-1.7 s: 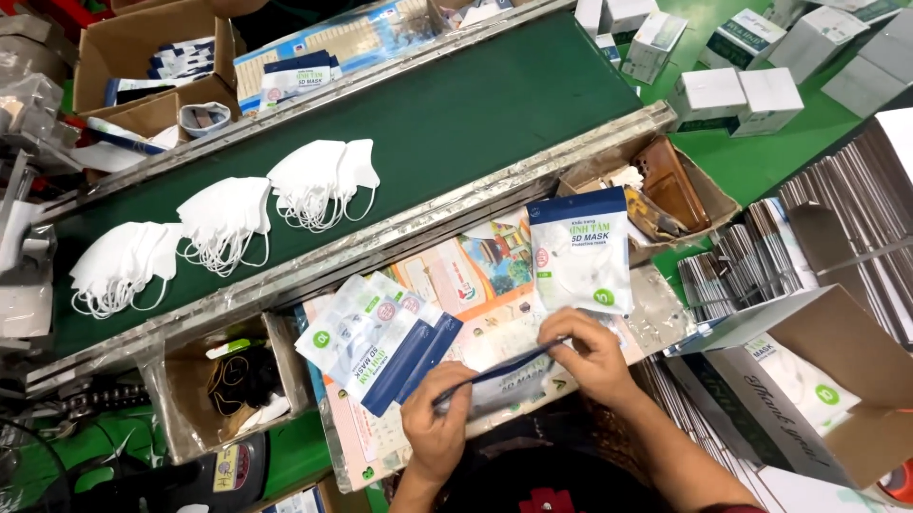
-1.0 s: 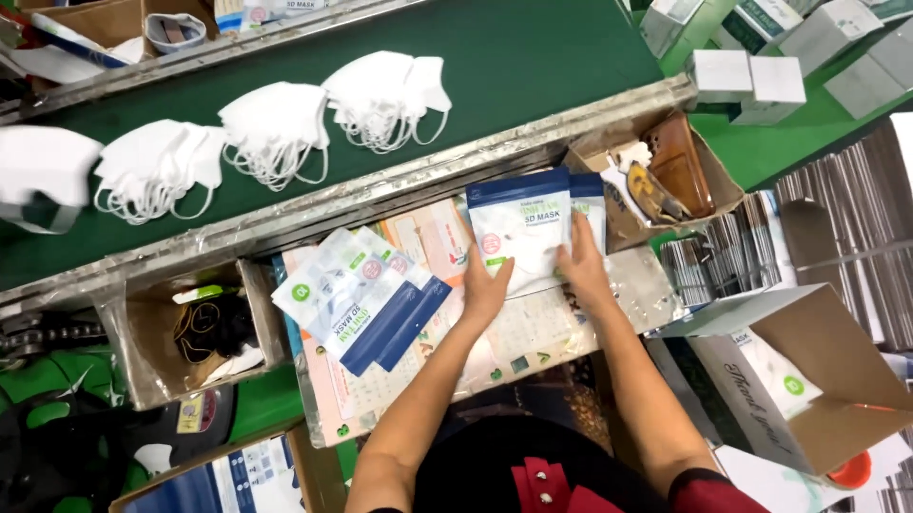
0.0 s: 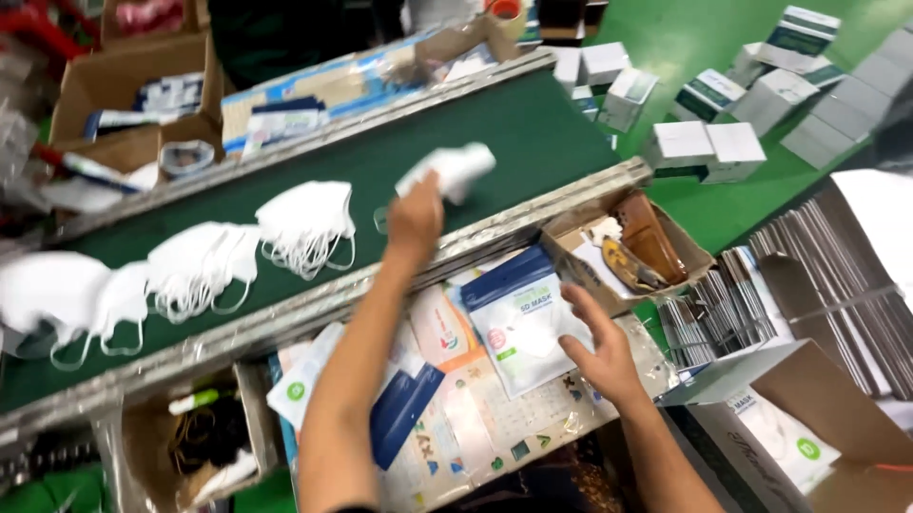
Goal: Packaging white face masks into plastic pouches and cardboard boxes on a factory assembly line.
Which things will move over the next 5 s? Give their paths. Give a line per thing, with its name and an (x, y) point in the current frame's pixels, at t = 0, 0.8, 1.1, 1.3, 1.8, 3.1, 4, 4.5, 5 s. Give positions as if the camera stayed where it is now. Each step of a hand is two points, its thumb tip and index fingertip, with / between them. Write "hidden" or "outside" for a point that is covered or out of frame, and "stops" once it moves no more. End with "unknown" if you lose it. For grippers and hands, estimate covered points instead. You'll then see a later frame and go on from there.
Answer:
stack of white masks: (448, 171) (511, 448) (503, 453) (479, 444) (473, 460) (455, 465) (476, 489) (437, 415) hidden
blue-topped mask pouch: (382, 399) (382, 399) (382, 399) (382, 399) (382, 399) (435, 415) (470, 387) (458, 372) (539, 371)
left hand: (435, 196)/(435, 175) (480, 433)/(487, 407) (481, 432)/(479, 411) (478, 432)/(466, 405) (469, 435)/(462, 410) (433, 409)/(428, 415) (479, 426)/(462, 390) (486, 421)/(477, 398) (537, 434)/(531, 406)
right hand: (559, 339)/(565, 288) (512, 425)/(515, 377) (498, 435)/(514, 368) (495, 430)/(490, 394) (485, 441)/(469, 380) (481, 394)/(474, 375) (506, 408)/(505, 364) (504, 415)/(497, 400) (538, 447)/(519, 385)

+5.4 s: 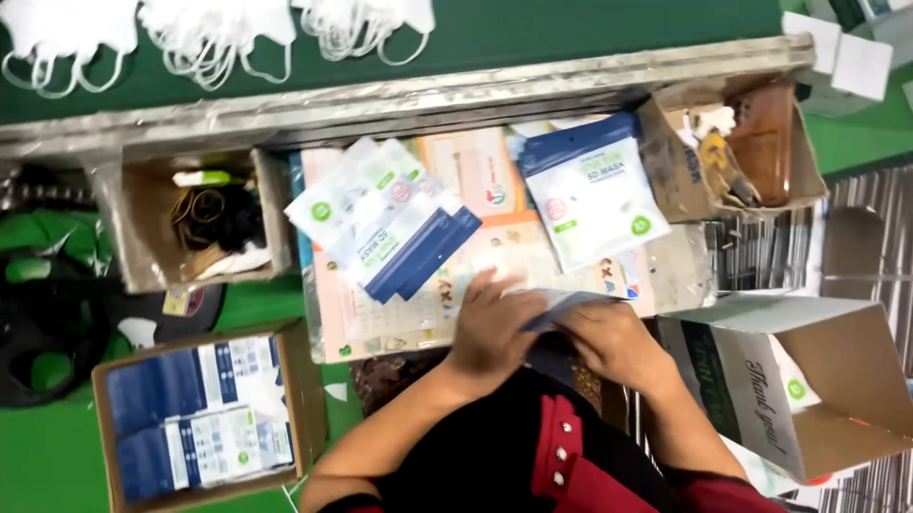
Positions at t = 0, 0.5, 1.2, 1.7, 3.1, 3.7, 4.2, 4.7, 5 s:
blue-topped mask pouch: (568, 311) (584, 293) (643, 167) (619, 170) stops
stack of white masks: (364, 21) (364, 21) outside (600, 192) (570, 320) (487, 302) (567, 291) (544, 254) hidden
blue-topped mask pouch: (392, 235) (392, 235) (392, 235) (392, 235) (382, 224) (407, 226) (514, 224) (527, 238) (556, 207)
left hand: (544, 331)/(540, 302) (542, 294)/(543, 292) outside (574, 253)/(569, 194) (399, 283)/(402, 270) (419, 266)/(418, 268) (524, 309)/(519, 302) (520, 271)/(513, 251) (544, 268)/(540, 240)
right hand: (583, 338)/(573, 325) (635, 276)/(636, 273) (612, 195)/(631, 150) (561, 219)/(568, 202) (586, 292)/(581, 267) (495, 264)/(490, 238) (562, 253)/(565, 232) (539, 271)/(534, 247) (552, 287)/(547, 257)

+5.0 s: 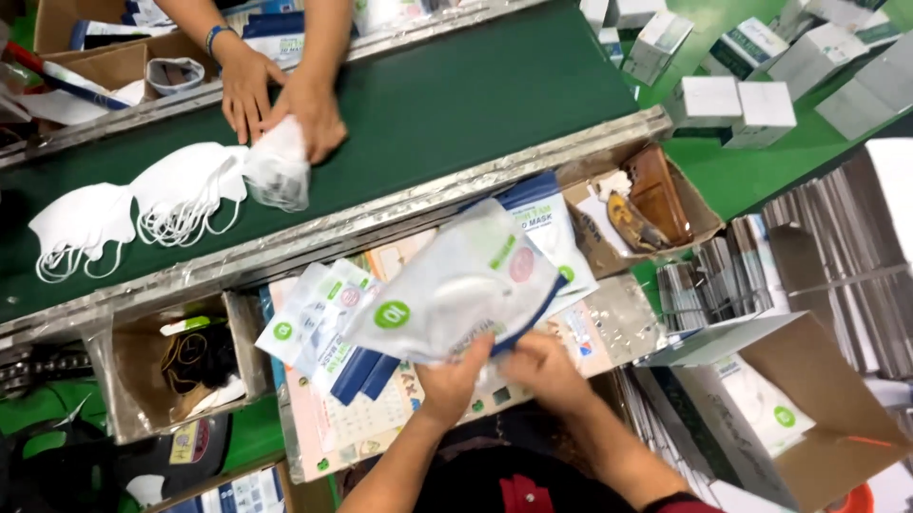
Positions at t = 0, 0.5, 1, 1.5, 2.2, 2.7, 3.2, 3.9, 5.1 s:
blue-topped mask pouch: (456, 289) (456, 375) (487, 393) (513, 263) hidden hidden hidden (529, 294) (529, 294)
stack of empty pouches: hidden hidden hidden hidden outside outside outside (257, 492) (384, 351)
left hand: (490, 341)/(480, 318) (443, 412)/(415, 398) (453, 401)/(449, 395) (492, 292)/(465, 267) (334, 511)/outside outside outside outside (347, 368)/(312, 342)
right hand: (504, 356)/(493, 331) (491, 387)/(476, 379) (528, 351)/(532, 353) (520, 313)/(522, 270) (596, 253)/(595, 235) (531, 320)/(533, 298) unknown

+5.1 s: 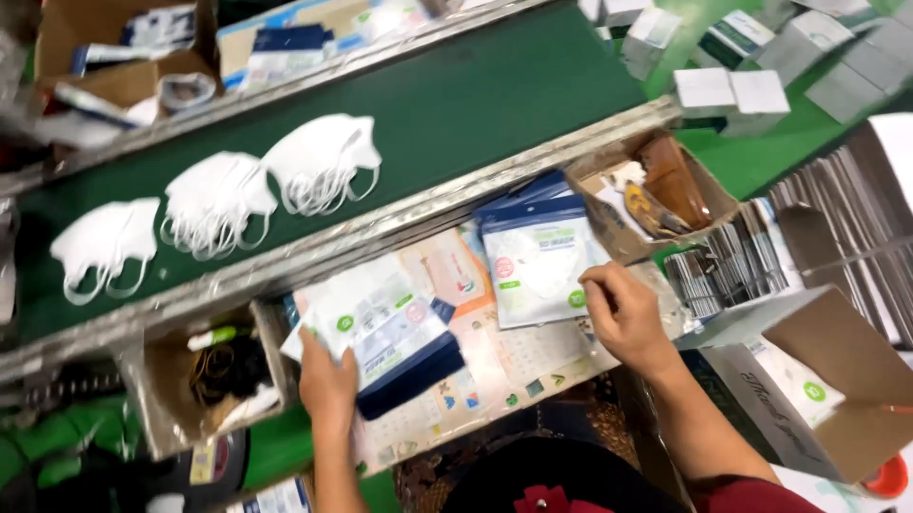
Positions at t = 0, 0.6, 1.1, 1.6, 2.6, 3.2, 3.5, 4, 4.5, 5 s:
stack of empty pouches: (382, 335) (363, 374) (331, 330) stops
stack of white masks: (218, 202) (218, 202) (218, 202) (241, 210) (460, 373) (501, 424) (500, 380) (440, 369) (472, 357) (515, 357)
blue-topped mask pouch: hidden hidden hidden hidden (341, 332) (343, 339) (346, 340) (355, 315) (414, 319) (461, 308)
left hand: (348, 353)/(310, 331) (401, 407)/(403, 371) (412, 407)/(376, 361) (364, 401)/(330, 371) (450, 395)/(432, 366) (383, 379)/(383, 366) (355, 379)/(358, 353) (385, 357)/(376, 358) (410, 351)/(407, 354) (476, 383)/(465, 384)
right hand: (593, 283)/(590, 278) (278, 351)/(249, 327) (215, 168)/(212, 151) (249, 210)/(252, 185) (469, 382)/(461, 354) (507, 404)/(477, 388) (501, 349)/(479, 330) (451, 347)/(440, 313) (475, 344)/(466, 318) (509, 334)/(513, 321)

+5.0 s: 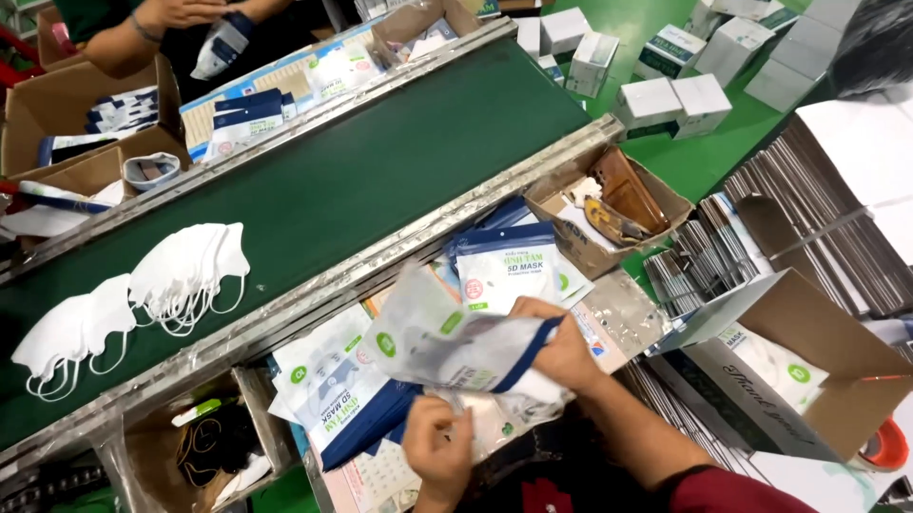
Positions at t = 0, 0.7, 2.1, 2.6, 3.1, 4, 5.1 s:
blue-topped mask pouch: (454, 339) (371, 470) (503, 329) (492, 290) (524, 313) (869, 317) (774, 341)
bunch of filled mask pouches: (514, 259) (514, 259) (514, 259) (491, 282) (514, 286) (823, 297) (816, 334)
white and green cardboard box: (770, 370) (770, 370) (770, 370) (770, 370) (770, 370) (770, 370) (800, 341)
left hand: (478, 409)/(468, 411) (434, 451)/(408, 426) (491, 354)/(476, 339) (487, 301)/(455, 285) (505, 326)/(454, 279) (608, 341)/(580, 264) (721, 280)/(765, 268)
right hand: (503, 355)/(505, 342) (441, 433)/(425, 422) (559, 296)/(553, 281) (520, 299)/(530, 263) (547, 327)/(561, 276) (835, 336)/(820, 278) (806, 410)/(826, 363)

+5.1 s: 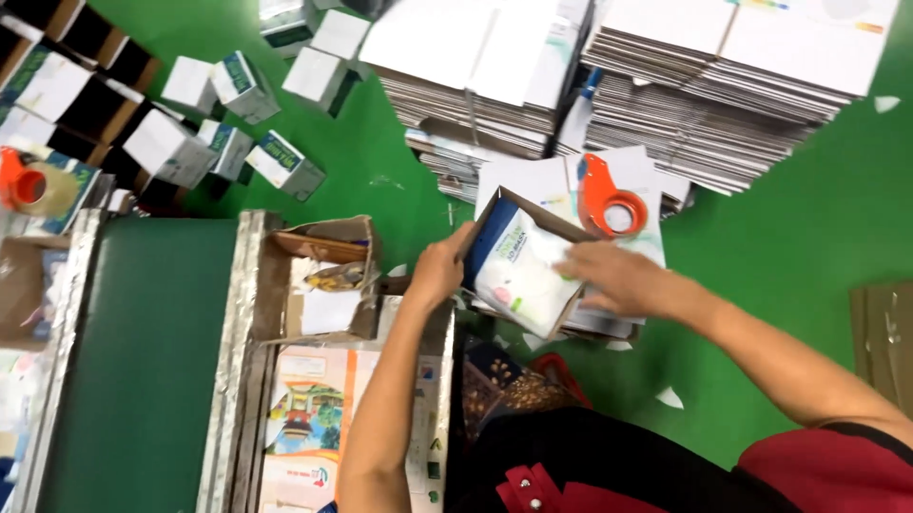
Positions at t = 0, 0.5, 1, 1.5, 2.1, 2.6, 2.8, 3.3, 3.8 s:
white and green cardboard box: (528, 264) (545, 283) (503, 286) (488, 326) (483, 314) (476, 325) (470, 341) stops
orange tape dispenser: (609, 202) (609, 202) (609, 202) (609, 202) (604, 214) (548, 268) (538, 279) (543, 286) (548, 301)
left hand: (453, 258)/(467, 219) (544, 306)/(533, 280) (535, 278)/(528, 266) (507, 300)/(487, 266) (513, 284)/(501, 254) (508, 285)/(509, 261) (493, 269)/(489, 255) (490, 241)/(501, 253) (473, 228)/(472, 229)
right hand: (578, 303)/(557, 258) (540, 299)/(541, 261) (553, 291)/(548, 262) (559, 301)/(546, 284) (595, 240)/(609, 218) (586, 301)/(571, 269) (572, 305)/(558, 279) (581, 316)/(564, 289) (573, 311)/(571, 306)

